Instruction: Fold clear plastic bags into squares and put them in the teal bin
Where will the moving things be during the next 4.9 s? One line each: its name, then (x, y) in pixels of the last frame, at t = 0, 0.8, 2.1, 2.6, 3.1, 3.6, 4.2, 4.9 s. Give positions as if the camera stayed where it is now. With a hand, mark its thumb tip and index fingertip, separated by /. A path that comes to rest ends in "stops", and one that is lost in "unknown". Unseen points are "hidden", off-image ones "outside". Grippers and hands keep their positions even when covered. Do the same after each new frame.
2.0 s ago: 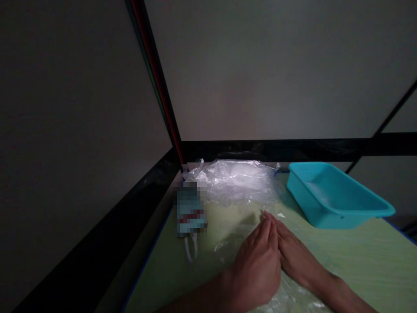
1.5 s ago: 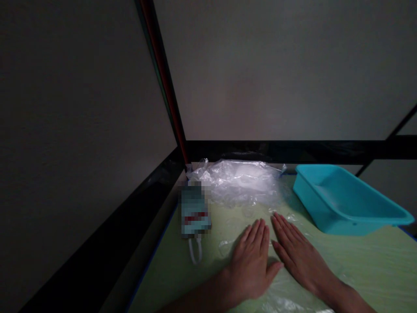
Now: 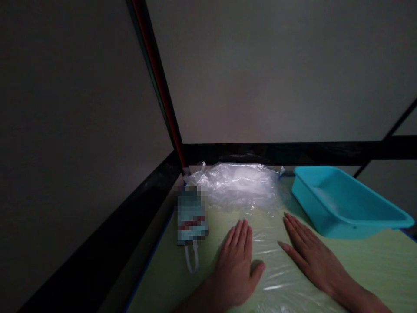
left hand: (264, 266)/(254, 230) (261, 252)/(253, 222) (269, 288)/(267, 241) (268, 285)/(265, 241) (269, 288)/(270, 246) (283, 287)/(294, 260) (273, 285)/(283, 260) (282, 311)/(275, 260)
right hand: (282, 247)/(283, 220) (281, 243)/(286, 218) (277, 252)/(270, 227) (272, 263)/(265, 232) (273, 262)/(266, 231) (277, 261)/(270, 233) (276, 262)/(266, 234) (287, 245)/(278, 220)

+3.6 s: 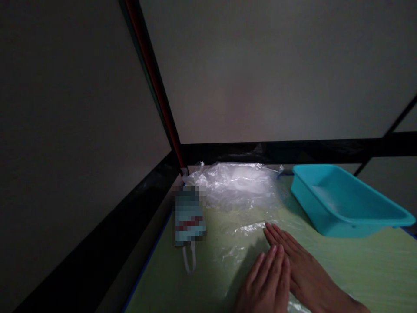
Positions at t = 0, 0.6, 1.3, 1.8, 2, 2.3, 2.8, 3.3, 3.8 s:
clear plastic bag: (268, 271) (269, 271) (271, 278) (271, 280) (272, 279) (273, 279) (273, 280) (275, 283) (275, 292)
left hand: (282, 288)/(292, 260) (272, 286)/(281, 260) (280, 312)/(274, 260) outside/(273, 260) outside/(274, 260) outside/(274, 260) outside/(275, 259) outside/(294, 286) outside/(295, 298)
right hand: (275, 261)/(268, 233) (274, 262)/(264, 234) (285, 245)/(277, 220) (275, 263)/(263, 234) (280, 258)/(268, 231) (290, 249)/(281, 223) (282, 261)/(268, 231) (338, 298)/(322, 293) (343, 295)/(337, 299)

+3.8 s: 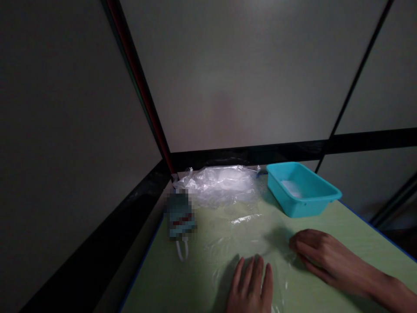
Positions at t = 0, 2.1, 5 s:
clear plastic bag: (254, 265) (244, 238) (246, 269)
left hand: (264, 292)/(270, 268) (243, 248)/(250, 246) unknown
right hand: (298, 253)/(296, 259) (254, 245)/(241, 238) unknown

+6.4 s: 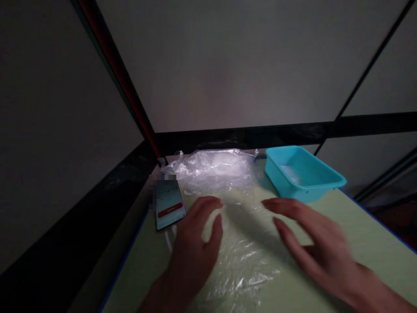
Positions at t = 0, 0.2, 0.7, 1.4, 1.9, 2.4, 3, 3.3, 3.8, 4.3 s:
clear plastic bag: (241, 254) (244, 253) (245, 246) stops
left hand: (212, 202)/(210, 194) (237, 233)/(239, 212) (241, 233)/(237, 209) (242, 235)/(237, 209) (234, 227)/(226, 205) (224, 216)/(226, 205) (220, 215)/(228, 205) (220, 212)/(227, 205) (219, 215)/(226, 205) (218, 212)/(224, 204)

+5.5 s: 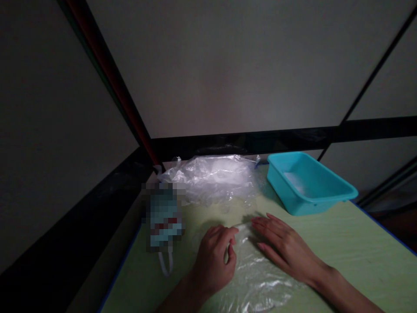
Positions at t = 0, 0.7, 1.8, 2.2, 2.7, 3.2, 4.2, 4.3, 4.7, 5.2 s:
clear plastic bag: (251, 271) (249, 271) (252, 267) (247, 266) (245, 266) (244, 265) (244, 274) (245, 276) (246, 277) (242, 261)
left hand: (226, 249)/(240, 236) (248, 261)/(246, 226) (230, 243)/(231, 218) (228, 238)/(230, 218) (245, 260)/(243, 226) (245, 258)/(241, 226) (238, 259)/(244, 263) (239, 260)/(245, 265) (240, 261)/(247, 266) (242, 272)/(246, 252)
right hand: (259, 246)/(249, 229) (252, 259)/(243, 224) (269, 240)/(260, 220) (268, 235)/(261, 221) (256, 246)/(247, 220) (261, 273)/(248, 256) (261, 309)/(259, 311) outside outside (255, 271)/(253, 279)

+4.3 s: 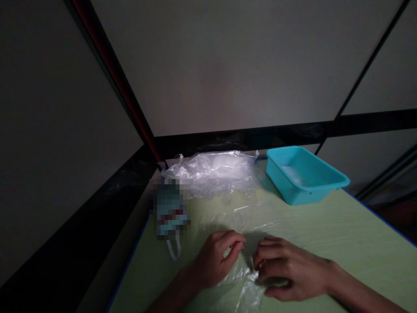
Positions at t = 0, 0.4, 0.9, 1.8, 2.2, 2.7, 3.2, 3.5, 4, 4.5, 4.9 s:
clear plastic bag: (246, 258) (247, 260) (244, 246) (241, 244) (241, 245) (243, 244) (244, 244) (249, 248) (248, 267) (254, 261) (258, 261)
left hand: (241, 245)/(246, 249) (242, 246)/(248, 250) (243, 254)/(247, 237) (250, 268)/(260, 239) (254, 270)/(258, 239) (245, 265)/(258, 235) (221, 231)/(226, 215) (222, 232)/(227, 215) (226, 235)/(231, 217) (268, 284)/(268, 257) outside/(285, 300)
right hand: (265, 297)/(259, 291) (260, 298)/(263, 302) (255, 255)/(254, 261) (257, 266)/(259, 274) (267, 260)/(278, 267) (270, 231)/(269, 239) (270, 238)/(265, 241) (271, 253)/(260, 252) (265, 292)/(251, 289) (272, 229)/(261, 229) (269, 229)/(258, 226)

